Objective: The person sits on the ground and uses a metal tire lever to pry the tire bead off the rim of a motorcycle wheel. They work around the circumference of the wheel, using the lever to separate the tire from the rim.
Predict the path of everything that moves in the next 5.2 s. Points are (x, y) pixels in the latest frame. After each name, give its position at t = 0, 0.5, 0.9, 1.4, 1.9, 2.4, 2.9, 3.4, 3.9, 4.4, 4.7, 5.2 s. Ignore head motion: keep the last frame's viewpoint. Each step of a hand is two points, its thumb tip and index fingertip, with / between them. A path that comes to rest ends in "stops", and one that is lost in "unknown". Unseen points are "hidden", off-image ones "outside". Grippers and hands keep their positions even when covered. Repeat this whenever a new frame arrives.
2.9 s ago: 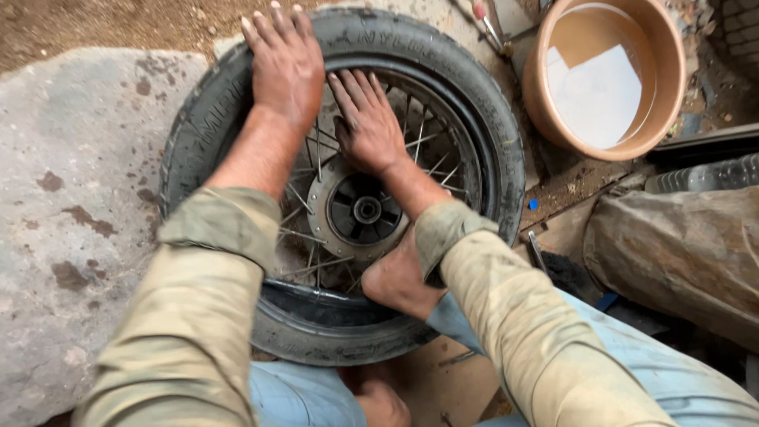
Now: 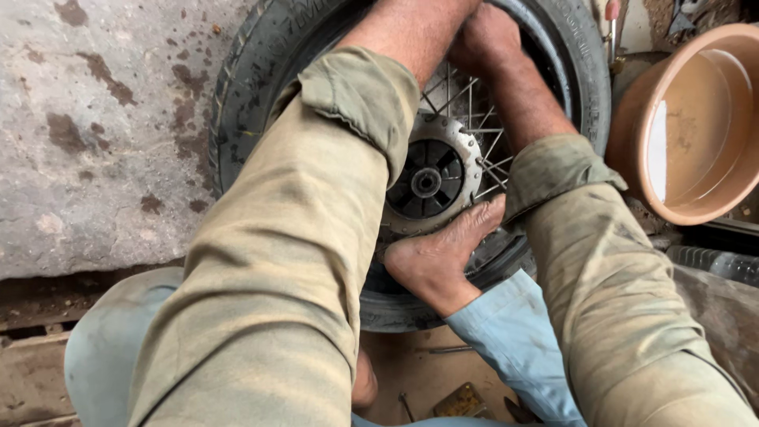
spoked motorcycle wheel with tire: (426, 183) (434, 178) (429, 174) (435, 201) (427, 219) (468, 140) (452, 142) (451, 132) (465, 137) (461, 139) (459, 141) (448, 130)
right hand: (439, 43)/(453, 31) (442, 38)/(461, 19) (411, 86)/(441, 37) (494, 283)/(519, 280) (582, 365)/(599, 362) (522, 202)/(517, 199) (523, 164)/(518, 162) (524, 154)/(518, 157) (547, 163)/(550, 159) (502, 165)/(501, 153) (465, 192)/(463, 183) (338, 178)/(336, 166)

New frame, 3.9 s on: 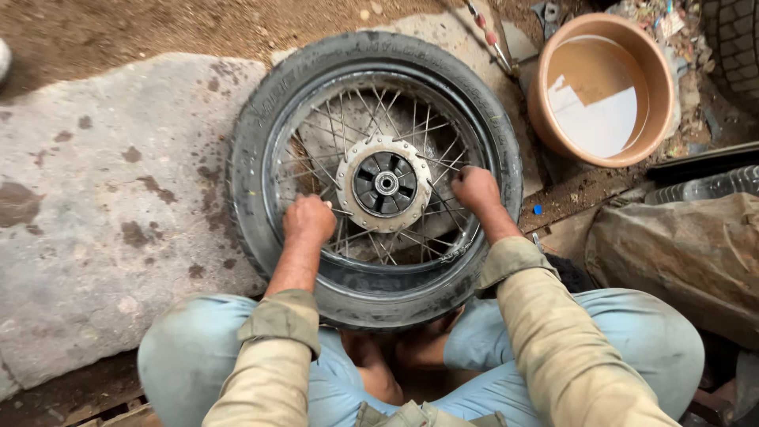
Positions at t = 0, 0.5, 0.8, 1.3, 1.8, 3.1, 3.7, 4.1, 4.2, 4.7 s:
spoked motorcycle wheel with tire: (385, 183) (378, 183) (371, 182) (365, 179) (371, 187) (372, 183) (372, 176) stops
left hand: (326, 205)/(316, 206) (352, 241)/(343, 244) (343, 225)/(328, 226) (267, 253)/(238, 255) (255, 258)/(250, 259) (255, 252)/(254, 254) (253, 247)/(253, 247) (259, 250)/(254, 252) (255, 248)/(252, 249) (251, 246)/(250, 244)
right hand: (454, 181)/(457, 178) (411, 189)/(408, 182) (389, 212)/(389, 209) (308, 237)/(305, 230) (299, 240)/(296, 243) (291, 241)/(294, 248) (299, 229)/(296, 238) stops

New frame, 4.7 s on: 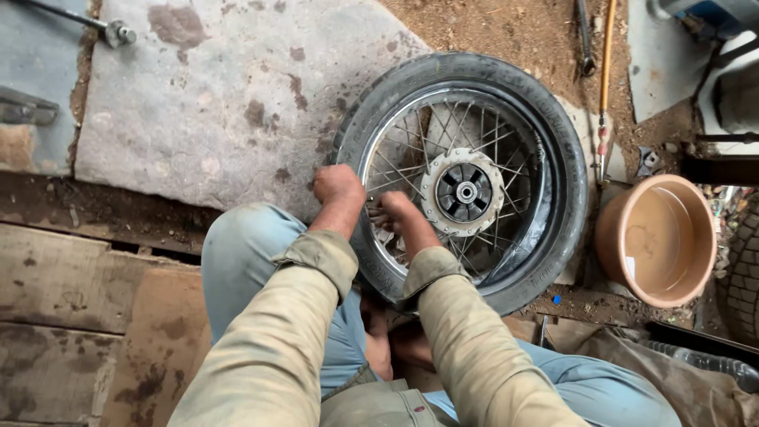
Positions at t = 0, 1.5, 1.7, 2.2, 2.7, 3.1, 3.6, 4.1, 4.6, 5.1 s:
spoked motorcycle wheel with tire: (466, 192) (476, 190) (491, 193) (498, 195) (493, 197) (495, 198) (488, 200) (490, 202) (486, 207) (491, 214)
left hand: (344, 183)/(341, 182) (354, 170)/(332, 155) (387, 145)/(369, 104) (441, 334)/(452, 286) (425, 312)/(441, 285) (430, 332)/(448, 286) (427, 334)/(430, 288) (418, 260)/(410, 236) (396, 205)/(353, 146) (389, 190)/(359, 140)
right hand: (377, 198)/(372, 204) (437, 253)/(437, 246) (485, 279)/(484, 269) (505, 264)/(510, 267) (464, 337)/(477, 279) (463, 281)/(476, 287) (443, 275)/(452, 286) (417, 269)/(409, 277) (387, 245)/(377, 251) (429, 187)/(435, 161)

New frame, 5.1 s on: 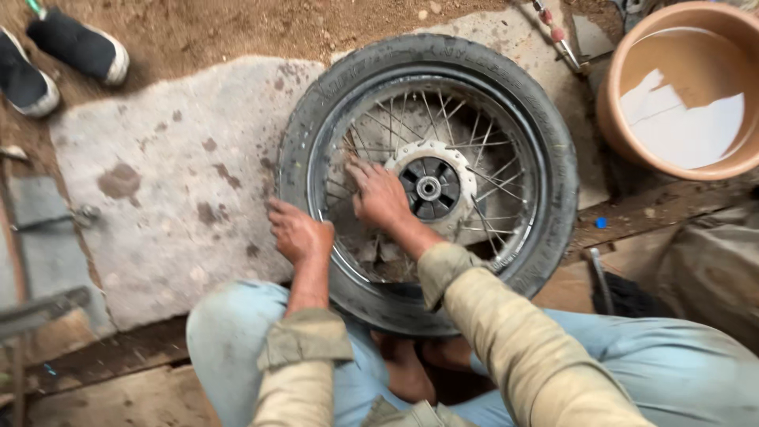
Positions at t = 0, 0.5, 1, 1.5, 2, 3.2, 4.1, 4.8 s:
left hand: (321, 221)/(264, 199) (331, 223)/(271, 198) (327, 224)/(271, 198) (328, 222)/(273, 197) (327, 223)/(271, 199) (363, 303)/(367, 265) (371, 327)/(380, 284) (382, 343)/(387, 278)
right hand: (357, 197)/(351, 170) (350, 166)/(333, 132) (338, 195)/(320, 165) (336, 220)/(323, 203) (344, 220)/(321, 204) (414, 281)/(417, 266) (334, 227)/(332, 215) (522, 194)/(540, 180)

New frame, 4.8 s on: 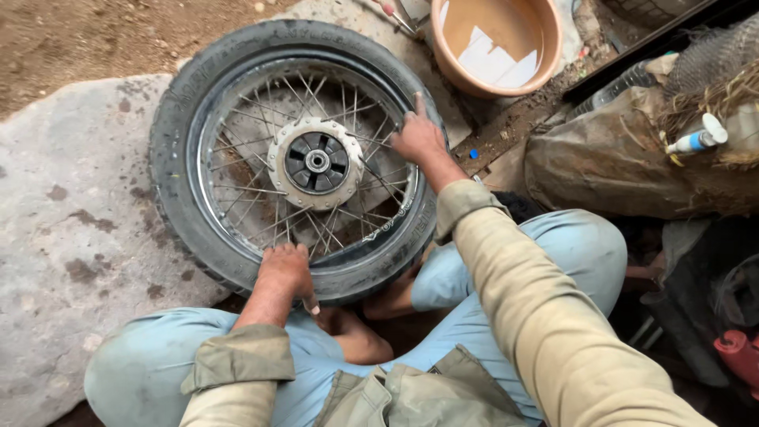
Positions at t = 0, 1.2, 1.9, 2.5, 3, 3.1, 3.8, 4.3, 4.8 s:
spoked motorcycle wheel with tire: (317, 160) (299, 162) (307, 162) (294, 137) (289, 133) (287, 137) (297, 138) (289, 134) (274, 136)
metal tire lever: (482, 184) (482, 184) (482, 184) (482, 184) (482, 184) (482, 184) (482, 184) (482, 184) (476, 211)
left hand: (312, 317)/(299, 258) (315, 318)/(301, 286) (326, 310)/(298, 283) (309, 276)/(279, 249) (339, 275)/(307, 252) (338, 274)/(308, 252) (352, 235)/(326, 230) (302, 168)/(297, 170) (273, 219)/(234, 207)
right hand: (393, 141)/(405, 126) (319, 248)/(362, 247) (341, 281)/(360, 264) (318, 240)/(342, 235) (345, 199)/(364, 199) (348, 205)/(373, 200) (391, 151)/(391, 152) (499, 202)/(511, 198) (476, 209)/(480, 204)

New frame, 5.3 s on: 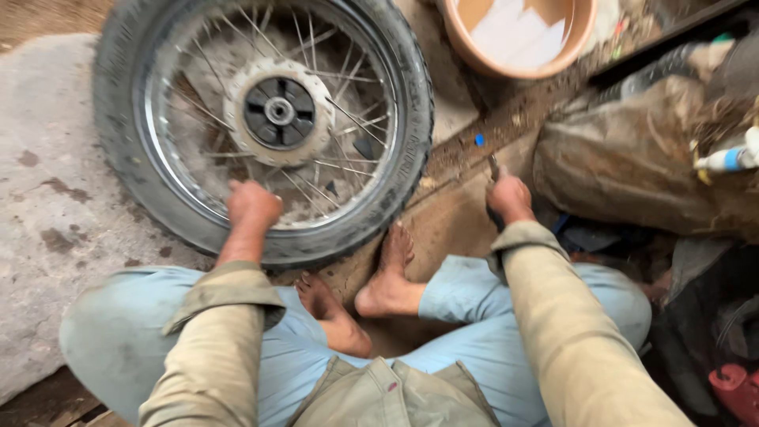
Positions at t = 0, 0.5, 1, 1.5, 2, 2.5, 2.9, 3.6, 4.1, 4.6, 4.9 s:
spoked motorcycle wheel with tire: (279, 111) (265, 141) (236, 159) (259, 139) (278, 113) (269, 121) (277, 125) (280, 132) (291, 132) (329, 178) (332, 182)
metal tire lever: (499, 185) (402, 236) outside (222, 202) (492, 31) (464, 1) (213, 162) (162, 176) (82, 228) (114, 215) (14, 140)
left hand: (278, 199)/(253, 193) (278, 215)/(266, 207) (233, 211)/(204, 203) (189, 214)/(157, 207) (193, 211)/(155, 229) (180, 196)/(106, 212) (183, 194)/(116, 213) (180, 200)/(126, 212) (150, 200)/(115, 217) (155, 253)/(168, 264) (158, 252)/(175, 266)
right hand: (486, 185)/(499, 172) (443, 166)/(456, 172) (314, 216)/(329, 216) (342, 139)/(366, 142) (495, 54)/(506, 58) (496, 37)/(487, 64) (310, 172)/(328, 185) (256, 183)/(265, 186) outside outside outside/(3, 132)

